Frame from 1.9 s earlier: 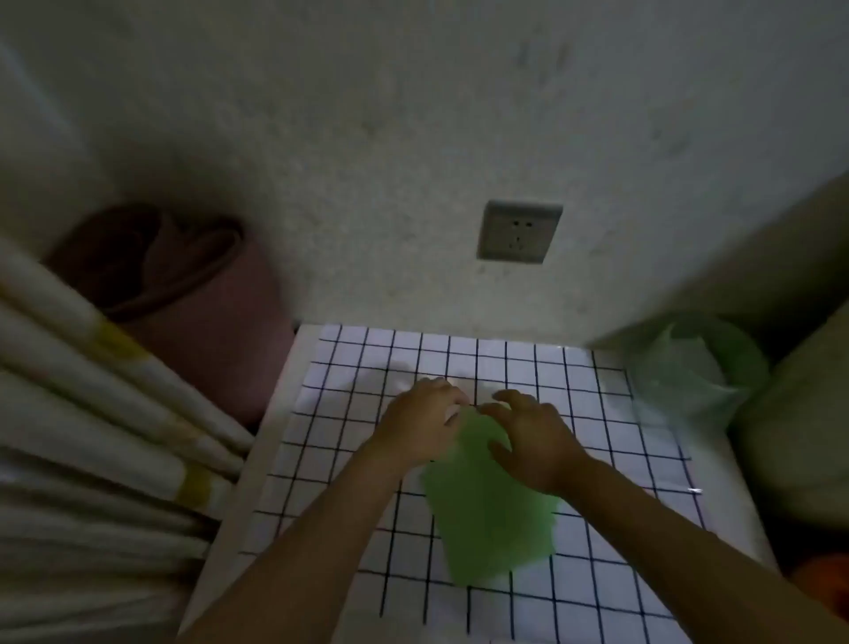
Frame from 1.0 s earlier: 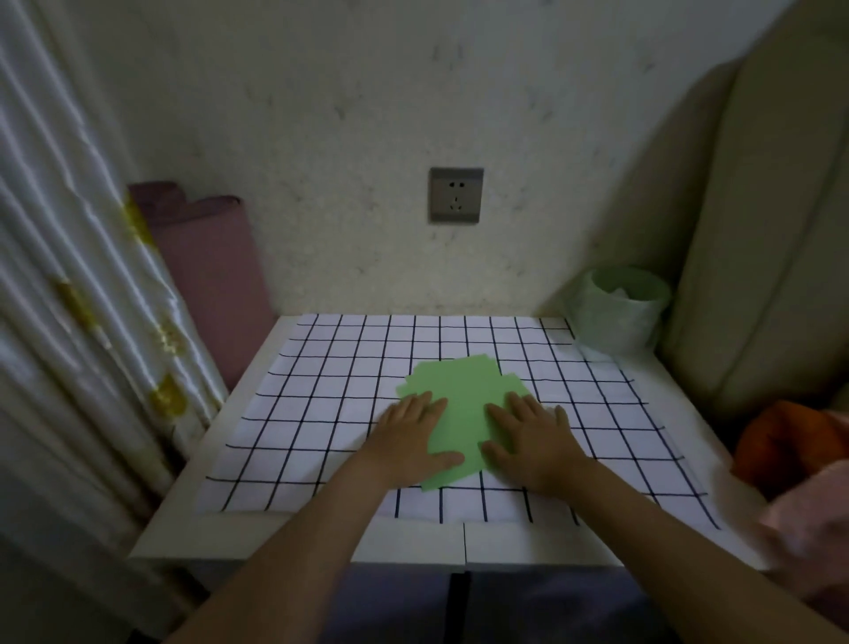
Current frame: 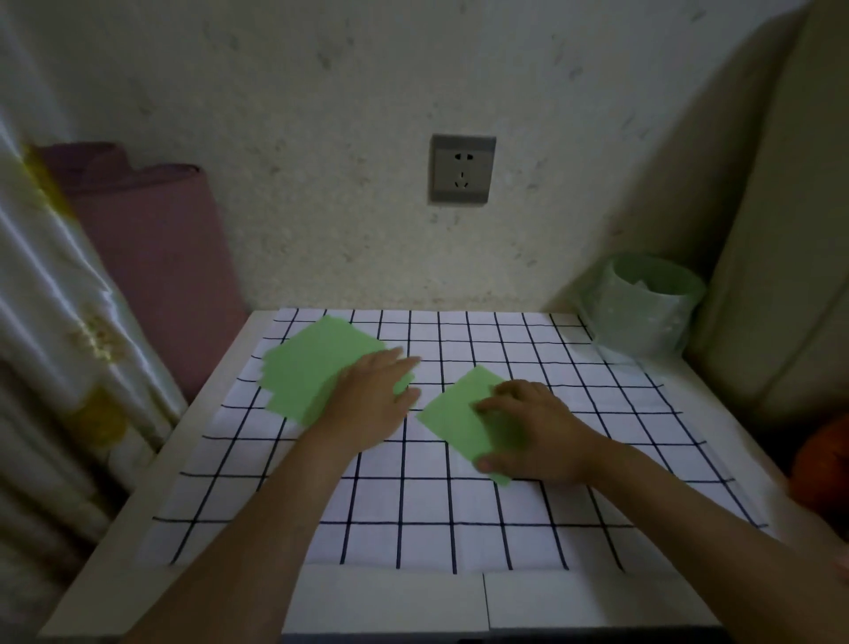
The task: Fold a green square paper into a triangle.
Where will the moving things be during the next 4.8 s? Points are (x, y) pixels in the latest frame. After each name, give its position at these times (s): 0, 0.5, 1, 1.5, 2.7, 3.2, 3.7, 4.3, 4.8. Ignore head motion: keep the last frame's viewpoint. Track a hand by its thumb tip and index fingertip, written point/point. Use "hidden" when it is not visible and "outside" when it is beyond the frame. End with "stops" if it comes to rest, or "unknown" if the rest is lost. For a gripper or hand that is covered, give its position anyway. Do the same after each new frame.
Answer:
single green square paper: (478, 421) (483, 426) (482, 401) (482, 400) (481, 396) (476, 396) (477, 399) (479, 423) (484, 423)
left hand: (418, 386)/(418, 351) (475, 454)/(471, 415) (456, 410)/(433, 428) (489, 402)/(457, 365) (476, 383)/(478, 383) (465, 374)/(473, 378) (467, 375)/(473, 383) (469, 400)/(454, 420) (478, 412)/(464, 437)
right hand: (477, 466)/(475, 400) (489, 487)/(481, 429) (493, 447)/(488, 406) (501, 399)/(513, 414) (490, 387)/(496, 396) (491, 379)/(496, 390) (488, 380)/(491, 385) (485, 404)/(490, 407) (487, 404)/(507, 418)

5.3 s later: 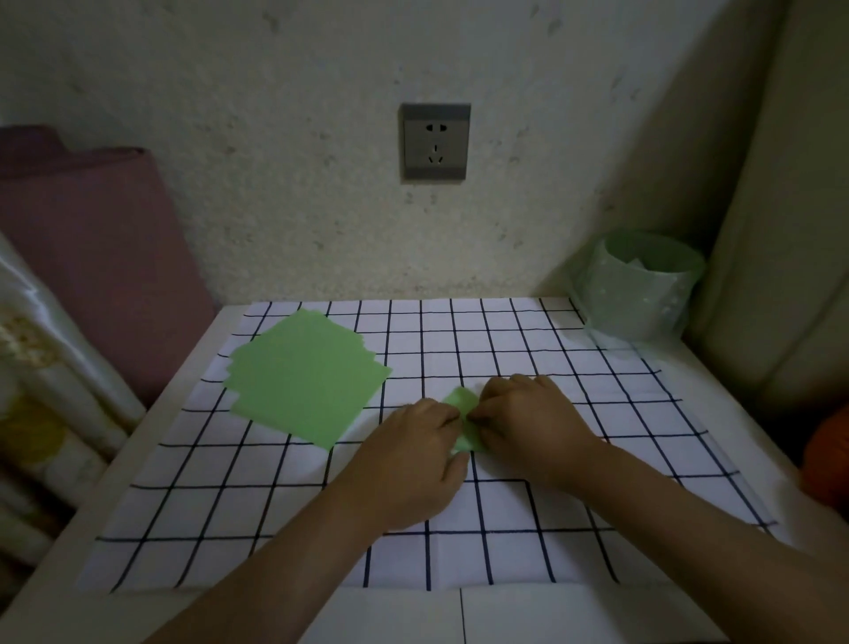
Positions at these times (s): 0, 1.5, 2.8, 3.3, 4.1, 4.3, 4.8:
single green square paper: (466, 424) (457, 433) (468, 428) (472, 428) (479, 423) (489, 416) (459, 376)
left hand: (464, 445)/(464, 425) (400, 456)/(390, 480) (505, 489)/(485, 437) (525, 500)/(516, 443) (480, 441)/(478, 415) (472, 407)/(474, 410) (446, 385)/(454, 372)
right hand: (475, 417)/(470, 431) (495, 473)/(481, 458) (541, 458)/(525, 447) (546, 461)/(556, 428) (512, 443)/(524, 446) (508, 395)/(504, 392) (542, 403)/(499, 350)

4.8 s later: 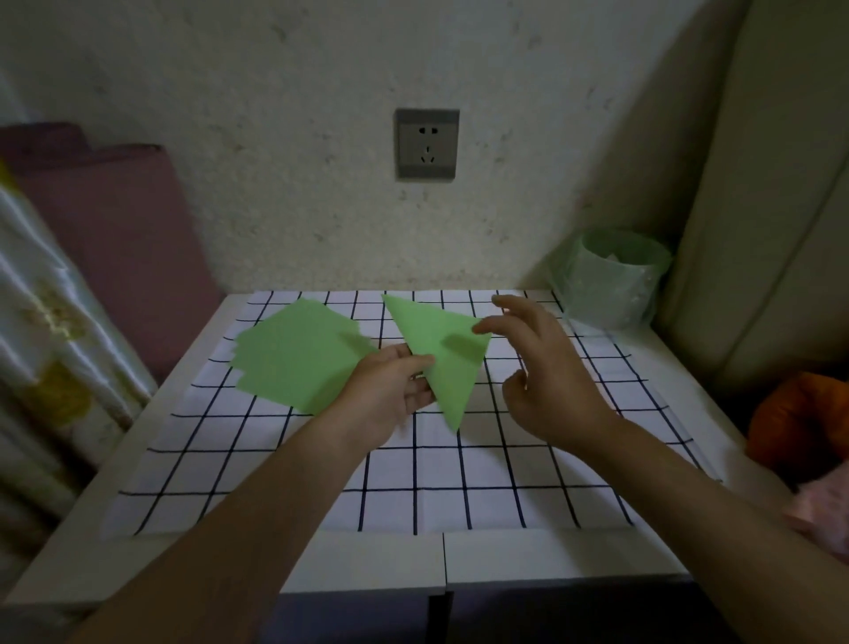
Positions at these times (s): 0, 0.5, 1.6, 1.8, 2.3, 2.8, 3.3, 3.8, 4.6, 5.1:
single green square paper: (444, 352) (460, 346) (455, 374) (452, 381) (451, 388) (464, 396) (467, 378) (459, 358) (465, 345) (458, 352)
left hand: (433, 360)/(441, 349) (446, 366)/(465, 356) (437, 350)/(445, 348) (432, 341)/(432, 337) (434, 345)/(439, 345) (454, 354)/(453, 356) (458, 378)/(455, 386) (447, 366)/(448, 373) (446, 366)/(445, 373) (451, 373)/(449, 379)
right hand: (518, 375)/(480, 327) (475, 354)/(479, 370) (468, 370)/(470, 379) (463, 375)/(468, 384) (463, 381)/(463, 388) (463, 377)/(464, 382) (469, 363)/(470, 368) (465, 371)/(465, 381) (472, 350)/(468, 359) (465, 357)/(463, 368)

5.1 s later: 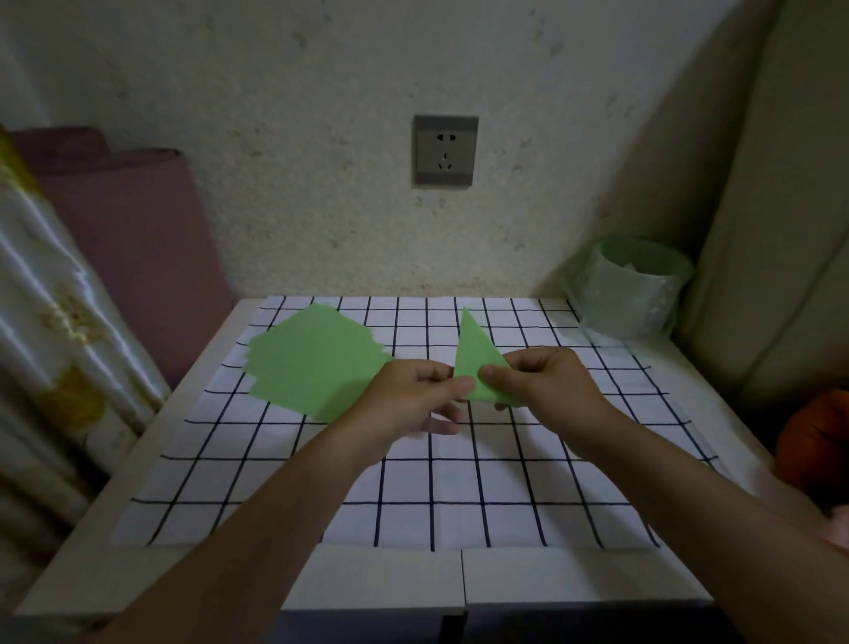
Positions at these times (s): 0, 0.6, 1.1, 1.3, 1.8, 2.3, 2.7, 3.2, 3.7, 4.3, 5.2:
single green square paper: (478, 363) (473, 365) (465, 399) (470, 389) (480, 397) (474, 433) (461, 435) (459, 428) (488, 427) (495, 421) (488, 429)
left hand: (470, 384)/(467, 390) (466, 382)/(462, 396) (452, 373)/(443, 337) (442, 375)/(450, 357) (446, 392)/(454, 376) (448, 420)/(456, 413) (447, 421)/(452, 409) (451, 465)/(481, 443) (481, 466)/(507, 438) (489, 452)/(504, 439) (483, 465)/(504, 451)
right hand: (485, 368)/(482, 379) (487, 393)/(493, 401) (488, 412)/(498, 420) (495, 386)/(497, 392) (501, 373)/(499, 377) (497, 405)/(503, 402) (469, 432)/(467, 434) (465, 431)/(464, 431) (509, 447)/(489, 441) (522, 412)/(498, 404) (519, 434)/(485, 408)

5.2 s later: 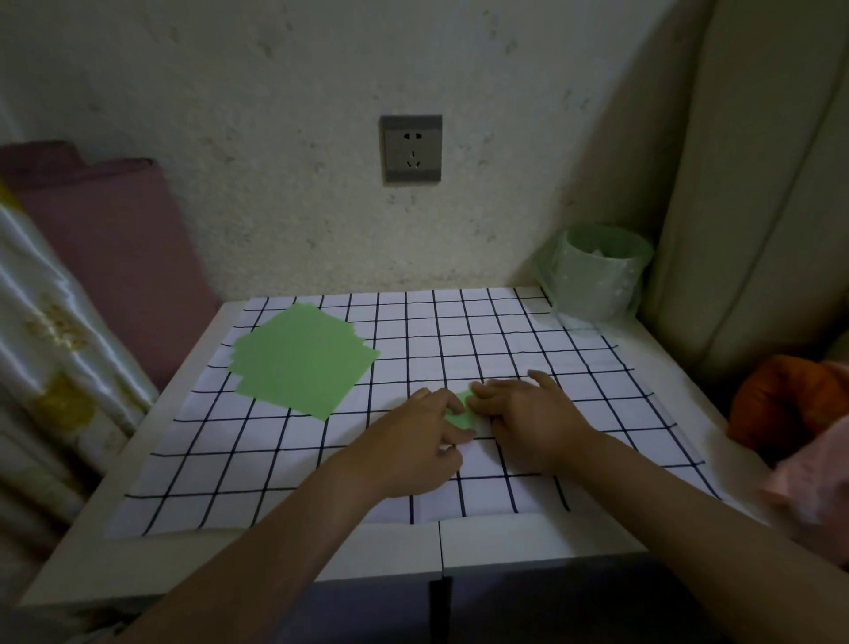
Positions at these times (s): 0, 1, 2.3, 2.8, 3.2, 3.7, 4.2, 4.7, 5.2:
single green square paper: (463, 410) (455, 422) (443, 354) (460, 357) (468, 353) (466, 359) (465, 370) (459, 368) (452, 376)
left hand: (458, 443)/(478, 430) (470, 450)/(464, 412) (424, 369)/(435, 360) (436, 361)/(457, 353) (441, 358)/(448, 345) (445, 364)/(449, 349) (447, 371)/(453, 358) (437, 357)/(437, 362) (429, 352)/(435, 360)
right hand: (493, 414)/(461, 392) (467, 430)/(462, 403) (452, 382)/(441, 370) (465, 345)/(468, 351) (476, 344)/(484, 326) (469, 350)/(467, 344) (477, 339)/(472, 344) (481, 346)/(477, 351) (471, 364)/(470, 369)

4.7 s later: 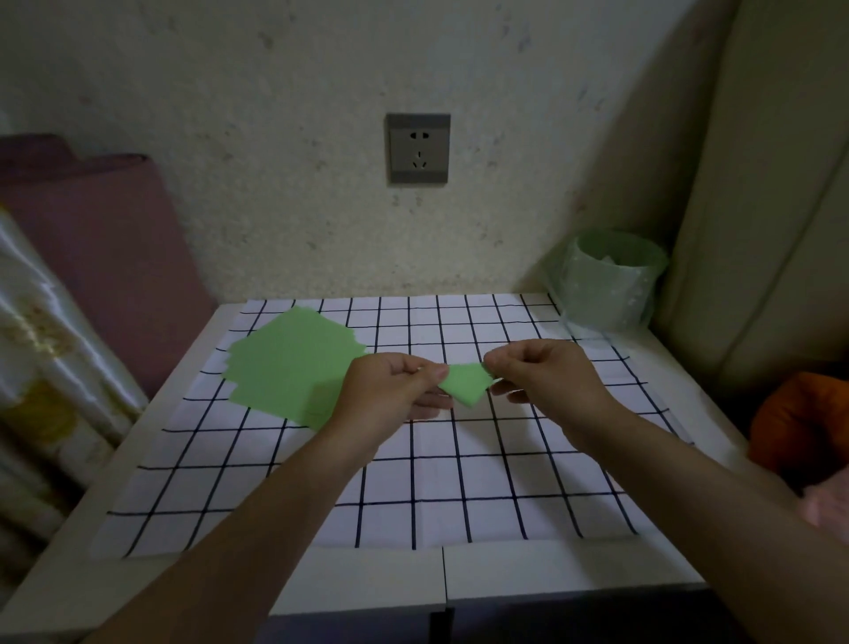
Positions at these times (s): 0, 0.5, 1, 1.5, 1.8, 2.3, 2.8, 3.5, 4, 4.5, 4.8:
single green square paper: (466, 381) (459, 390) (468, 403) (470, 394) (449, 384) (475, 426) (468, 403) (435, 420) (439, 439) (444, 435) (457, 465)
left hand: (442, 369)/(442, 375) (435, 364)/(440, 372) (443, 368)/(449, 375) (454, 380)/(455, 385) (438, 372)/(437, 378) (462, 406)/(462, 410) (449, 384)/(447, 403) (450, 384)/(453, 395) (457, 403)/(459, 415) (459, 397)/(457, 411) (451, 433)/(438, 450)
right hand: (489, 359)/(485, 364) (479, 377)/(477, 383) (465, 378)/(464, 387) (466, 371)/(464, 377) (469, 389)/(472, 397) (458, 382)/(457, 388) (475, 360)/(473, 371) (462, 385)/(461, 395) (466, 410)/(472, 419) (462, 393)/(464, 408) (465, 426)/(473, 436)

